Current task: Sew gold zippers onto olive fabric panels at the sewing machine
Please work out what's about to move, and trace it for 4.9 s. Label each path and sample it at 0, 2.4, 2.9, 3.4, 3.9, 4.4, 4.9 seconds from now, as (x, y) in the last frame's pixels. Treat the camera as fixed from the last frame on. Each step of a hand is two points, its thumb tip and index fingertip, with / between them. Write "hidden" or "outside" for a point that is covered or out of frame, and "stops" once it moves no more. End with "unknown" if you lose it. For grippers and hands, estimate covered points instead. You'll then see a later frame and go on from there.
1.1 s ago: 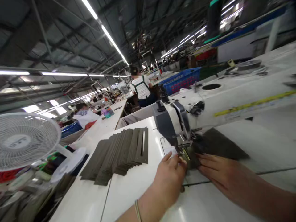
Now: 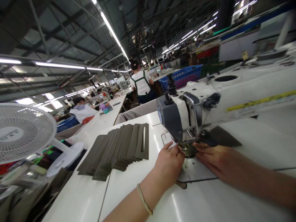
olive fabric panel with gold zipper and slotted facing: (213, 141) (229, 172) (245, 182) (240, 185) (245, 183) (241, 182) (238, 179)
left hand: (182, 158)/(184, 158) outside (190, 163)/(192, 161) (182, 156)/(187, 156) (186, 157)/(188, 156) (188, 155)/(190, 156) (184, 155)/(186, 157)

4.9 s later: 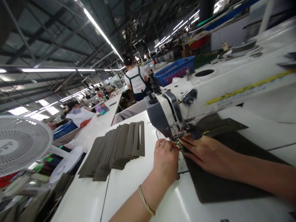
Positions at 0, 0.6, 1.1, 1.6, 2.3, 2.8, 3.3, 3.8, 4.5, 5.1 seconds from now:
olive fabric panel with gold zipper and slotted facing: (224, 165) (218, 164) (212, 160) (203, 185) (220, 189) (231, 158) (224, 176) (231, 181) (226, 178) (235, 189)
left hand: (177, 149)/(179, 150) (177, 150)/(177, 151) (173, 146)/(176, 148) (183, 185)/(190, 181) (200, 168)/(202, 164) (178, 151)/(181, 154) (188, 178)/(190, 166) (187, 173)/(186, 163) (185, 167)/(179, 152) (181, 170)/(189, 156)
right hand: (185, 149)/(180, 144) (185, 149)/(176, 142) (192, 139)/(183, 134) (221, 184)/(214, 192) (233, 177)/(229, 184) unknown

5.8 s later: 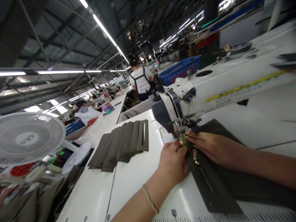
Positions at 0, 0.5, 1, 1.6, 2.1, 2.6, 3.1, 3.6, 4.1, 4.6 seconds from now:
olive fabric panel with gold zipper and slotted facing: (222, 170) (227, 160) (226, 159) (217, 147) (212, 144) (212, 142) (207, 139) (206, 142) (207, 141) (209, 137)
left hand: (185, 163)/(189, 152) (187, 164)/(191, 160) (191, 165)/(193, 163) (184, 153)/(187, 152) (186, 157)/(188, 150) (185, 156)/(188, 152) (184, 153)/(185, 150) (185, 152)/(186, 146) (183, 152)/(186, 145) (187, 158)/(190, 155)
right hand: (199, 146)/(186, 143) (223, 195)/(200, 182) (229, 201)/(205, 191) (212, 169)/(194, 169) (209, 164)/(190, 163) (206, 163)/(188, 162) (190, 145)/(188, 145) (186, 137)/(189, 139) (187, 134)/(189, 136) (199, 164)/(186, 155)

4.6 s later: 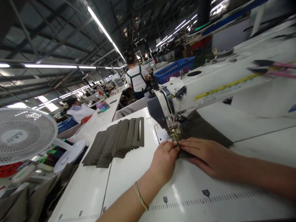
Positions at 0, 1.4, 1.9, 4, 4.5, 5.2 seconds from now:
olive fabric panel with gold zipper and slotted facing: (198, 131) (193, 128) (190, 128) (205, 143) (205, 147) (209, 148)
left hand: (178, 151)/(181, 148) (175, 146)/(176, 145) (173, 141)/(174, 142) (168, 151)/(170, 156) (232, 168)/(235, 161) (170, 143)/(172, 141)
right hand: (188, 155)/(178, 148) (185, 139)/(174, 140) (179, 135)/(175, 139) unknown

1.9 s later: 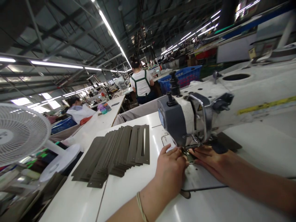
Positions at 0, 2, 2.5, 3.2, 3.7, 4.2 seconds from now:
olive fabric panel with gold zipper and slotted facing: (213, 147) (256, 183) (237, 179) (249, 185) stops
left hand: (187, 161)/(188, 163) (194, 188)/(191, 190) outside/(295, 211) (184, 164)/(188, 161) (189, 164)/(193, 165) (189, 160)/(193, 162)

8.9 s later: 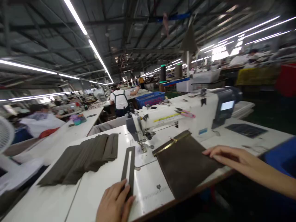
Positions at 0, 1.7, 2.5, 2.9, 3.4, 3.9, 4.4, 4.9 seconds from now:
olive fabric panel with gold zipper: (186, 163) (180, 163) (177, 171) (173, 171) (175, 171) (174, 168) (172, 171) (172, 172)
olive slotted facing strip: (129, 168) (128, 165) (128, 165) (128, 165) (128, 165) (128, 165) (136, 187) (136, 181)
left hand: (127, 196)/(131, 188) (154, 165)/(154, 167) (170, 192)/(151, 154) (170, 192)/(151, 154) (162, 181)/(155, 160) (169, 207)/(161, 180) (132, 219)/(136, 193) (127, 172)/(135, 166)
right hand: (216, 157)/(215, 162) (180, 208)/(175, 208) (169, 143)/(168, 141) (185, 157)/(174, 150) (158, 166)/(152, 155) (158, 166)/(151, 157) (155, 166)/(149, 156) (155, 167)/(149, 157)

